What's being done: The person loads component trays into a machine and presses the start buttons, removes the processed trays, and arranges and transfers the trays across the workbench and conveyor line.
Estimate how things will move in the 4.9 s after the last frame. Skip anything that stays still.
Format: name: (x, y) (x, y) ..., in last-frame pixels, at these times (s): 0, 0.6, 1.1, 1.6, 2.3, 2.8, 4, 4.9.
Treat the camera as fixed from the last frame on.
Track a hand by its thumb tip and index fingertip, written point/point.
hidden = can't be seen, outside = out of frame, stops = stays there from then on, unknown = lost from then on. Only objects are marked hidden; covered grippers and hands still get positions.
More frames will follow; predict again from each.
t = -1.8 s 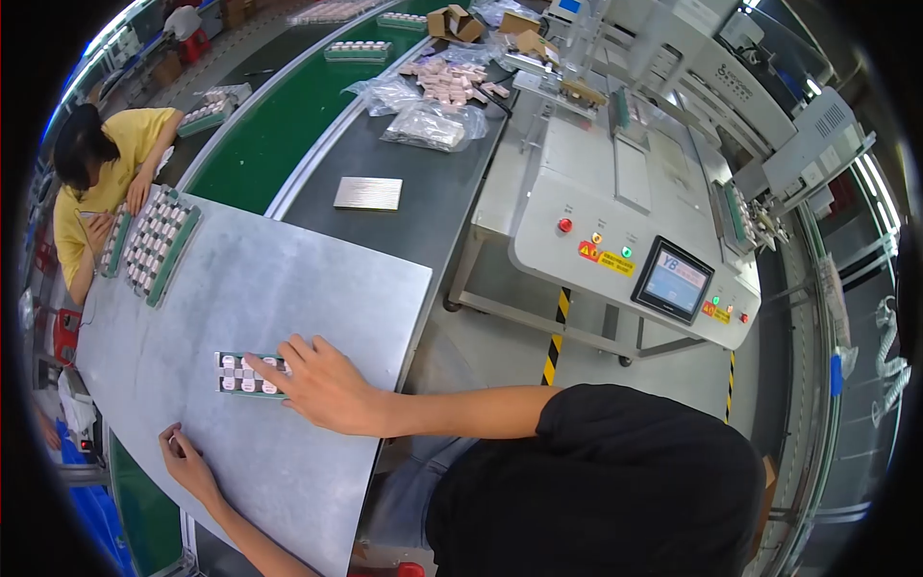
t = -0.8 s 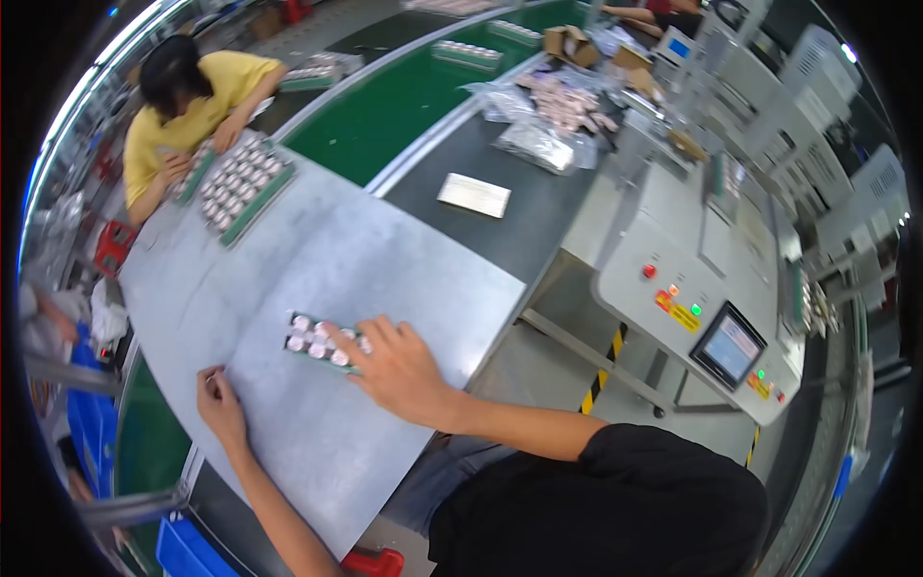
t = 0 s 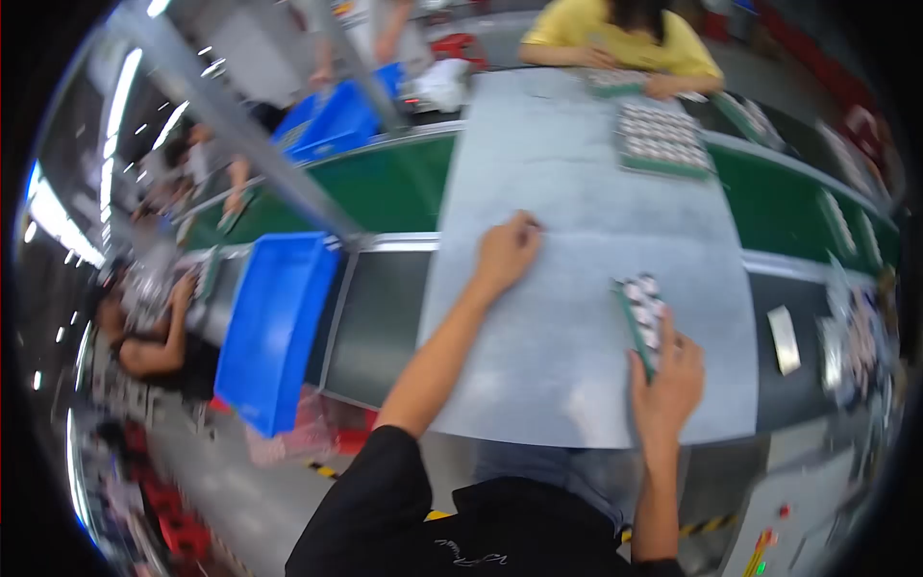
green tray of white components: (645, 326) (645, 323) (645, 323) (647, 325) (656, 342) stops
right hand: (639, 359)/(672, 311) (640, 357)/(669, 311) (640, 357)/(668, 312) (636, 359)/(672, 313) (628, 488)/(609, 476) (694, 480)/(691, 481) (737, 363)/(725, 353) unknown

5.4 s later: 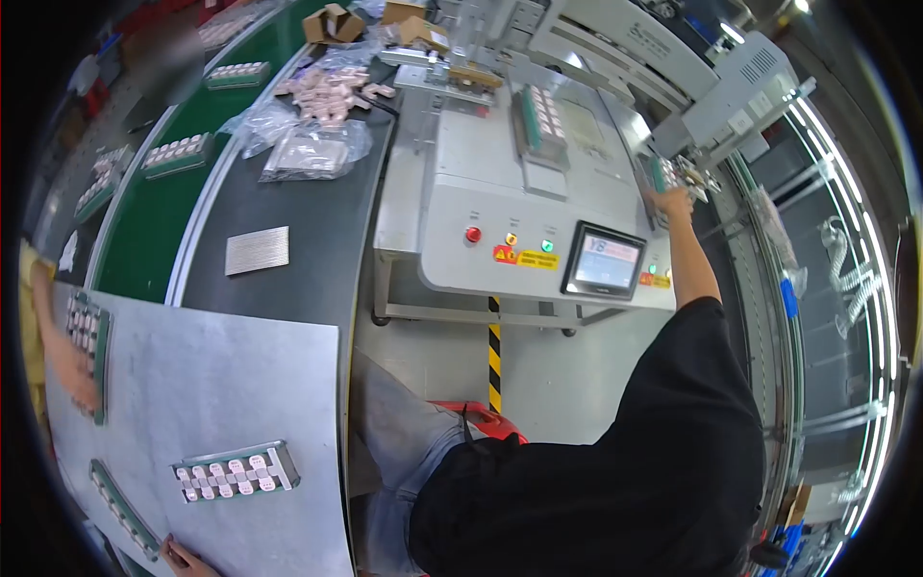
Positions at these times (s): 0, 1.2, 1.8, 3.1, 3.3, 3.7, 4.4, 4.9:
green tray of white components: (235, 473) (235, 473) (219, 483) (648, 177) (670, 175) (672, 189) stops
left hand: (168, 542)/(168, 541) outside/(190, 574) unknown
right hand: (648, 192)/(683, 192) outside/(182, 562) (231, 524)/(179, 494) (632, 196)/(653, 158) (655, 185)/(678, 162) (658, 197)/(679, 186) (666, 204)/(691, 197) (670, 208)/(692, 205)

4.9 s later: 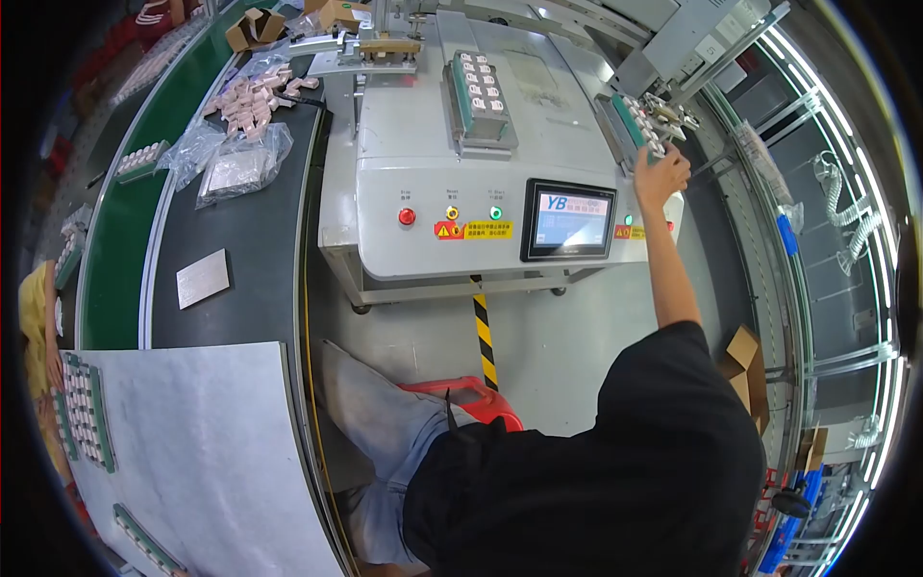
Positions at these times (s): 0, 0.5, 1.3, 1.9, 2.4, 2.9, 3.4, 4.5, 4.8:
green tray of white components: (639, 125) (604, 149) stops
green tray of white components: (479, 95) (479, 95) (470, 87) (436, 168) outside hidden outside hidden hidden
green tray of white components: (147, 541) (149, 548) (148, 550) (150, 550) (150, 550) (150, 550) (150, 550) (156, 551) (217, 573)
green tray of white components: (141, 160) (141, 160) (141, 160) (141, 160) (141, 160) (118, 210) (137, 183) (117, 448) (119, 440)
left hand: (171, 565)/outside (167, 556)/(157, 570) (176, 563)/outside (159, 552)/(152, 541) outside/(199, 573) outside outside (185, 563)/(154, 569) outside/(191, 563)
right hand: (640, 151)/(665, 145) (621, 228)/(629, 223) (464, 87)/(489, 62) (441, 170)/(441, 140) outside/(167, 567) (112, 240)/(109, 207) (137, 203)/(139, 170) (127, 448)/(91, 446) (239, 551)/(186, 558)

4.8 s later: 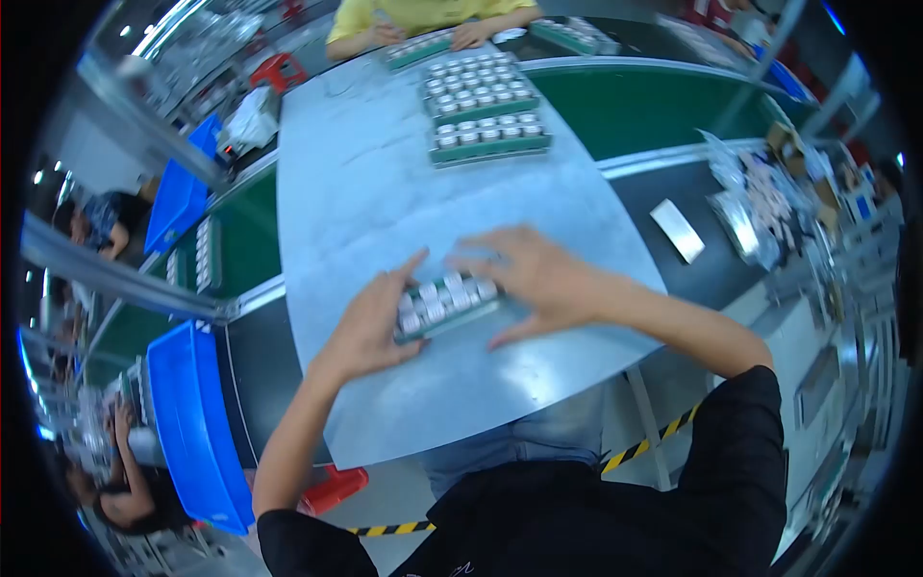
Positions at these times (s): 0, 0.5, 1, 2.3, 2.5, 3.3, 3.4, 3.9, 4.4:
green tray of white components: (447, 301) (651, 395) (841, 393) (833, 382) stops
left hand: (420, 340)/(419, 252) (543, 326)/(538, 253) (507, 263)/(516, 260) (506, 264)/(514, 260) (504, 265)/(512, 260) (507, 271)/(514, 270) (506, 274)/(513, 275) (509, 282)/(513, 284) (511, 285)/(512, 288)
right hand: (497, 335)/(458, 257) (639, 427)/(663, 364) (827, 396)/(839, 407) (805, 404)/(831, 412) (761, 435)/(785, 437) (709, 309)/(714, 302) (661, 260)/(664, 252) (543, 159)/(557, 142) (544, 162)/(555, 143)

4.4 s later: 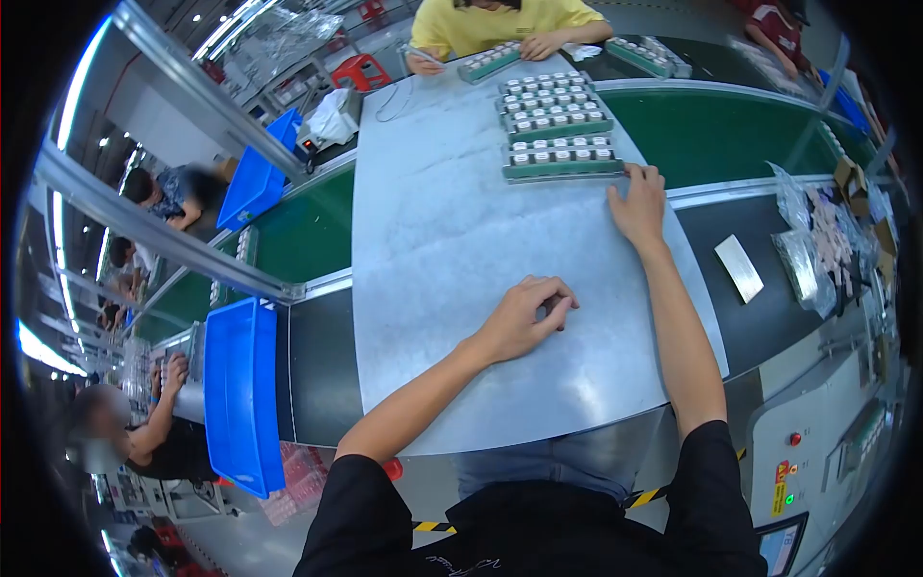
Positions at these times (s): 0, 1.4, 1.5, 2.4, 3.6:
green tray of white components: (490, 61) (490, 61) (490, 61) (490, 61) (424, 187)
left hand: (567, 306)/(568, 308) (560, 313)/(558, 313) (559, 312)/(557, 313) (561, 312)/(560, 314) (441, 232)/(400, 229)

